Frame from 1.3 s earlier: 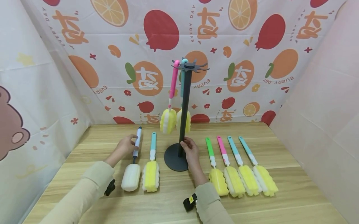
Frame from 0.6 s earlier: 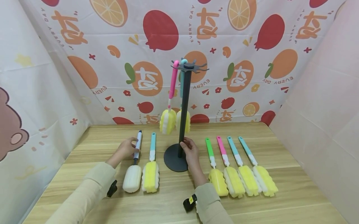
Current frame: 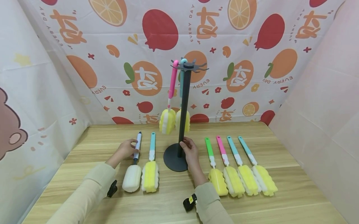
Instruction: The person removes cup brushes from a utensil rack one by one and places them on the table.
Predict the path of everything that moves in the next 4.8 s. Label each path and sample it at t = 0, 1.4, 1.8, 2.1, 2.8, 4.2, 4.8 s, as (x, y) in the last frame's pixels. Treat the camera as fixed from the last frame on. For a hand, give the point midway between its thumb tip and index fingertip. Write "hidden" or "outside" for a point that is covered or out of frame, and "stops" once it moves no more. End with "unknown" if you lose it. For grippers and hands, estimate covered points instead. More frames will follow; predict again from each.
left hand: (128, 148) (127, 148) (128, 148) (128, 148) (127, 149) (126, 140) (142, 94)

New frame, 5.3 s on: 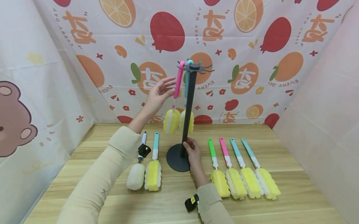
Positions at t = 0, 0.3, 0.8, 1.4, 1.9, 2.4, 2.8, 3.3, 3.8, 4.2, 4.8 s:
yellow sponge brush with pink handle: (176, 100) (176, 100) (176, 100) (176, 98) (174, 98) (171, 101) (168, 103) (163, 105) (149, 109) (141, 113) (131, 121)
left hand: (165, 84) (168, 85) (168, 85) (168, 83) (165, 82) (161, 84) (159, 88) (152, 89) (139, 92) (131, 95) (123, 99)

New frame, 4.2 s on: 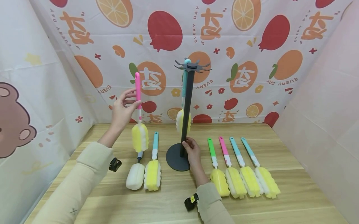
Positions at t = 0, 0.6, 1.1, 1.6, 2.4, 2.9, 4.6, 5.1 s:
yellow sponge brush with pink handle: (140, 113) (130, 121) (125, 130) (122, 140) (122, 151) (122, 154) (126, 159) (127, 159)
left hand: (129, 95) (121, 99) (118, 108) (114, 117) (117, 129) (117, 133) (124, 142) (123, 148)

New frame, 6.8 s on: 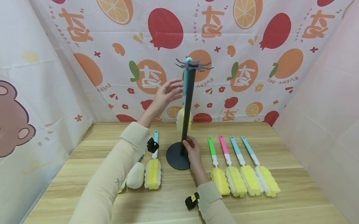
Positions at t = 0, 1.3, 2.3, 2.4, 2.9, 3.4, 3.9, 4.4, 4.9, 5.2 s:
yellow sponge brush with teal handle: (184, 95) (184, 94) (183, 93) (183, 93) (181, 92) (179, 92) (171, 92) (160, 96) (154, 103) (151, 104)
left hand: (171, 84) (174, 84) (172, 82) (172, 82) (171, 81) (169, 80) (161, 79) (149, 83) (144, 85) (142, 86)

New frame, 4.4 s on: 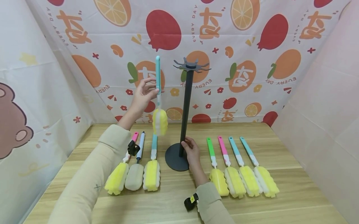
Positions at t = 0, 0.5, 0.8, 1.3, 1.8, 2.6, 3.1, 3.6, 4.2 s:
yellow sponge brush with teal handle: (159, 97) (153, 104) (150, 106) (140, 104) (126, 111) (105, 129) (99, 144) (102, 153) (106, 157)
left hand: (147, 84) (142, 86) (140, 87) (132, 88) (118, 92) (97, 103) (96, 119) (101, 129) (106, 134)

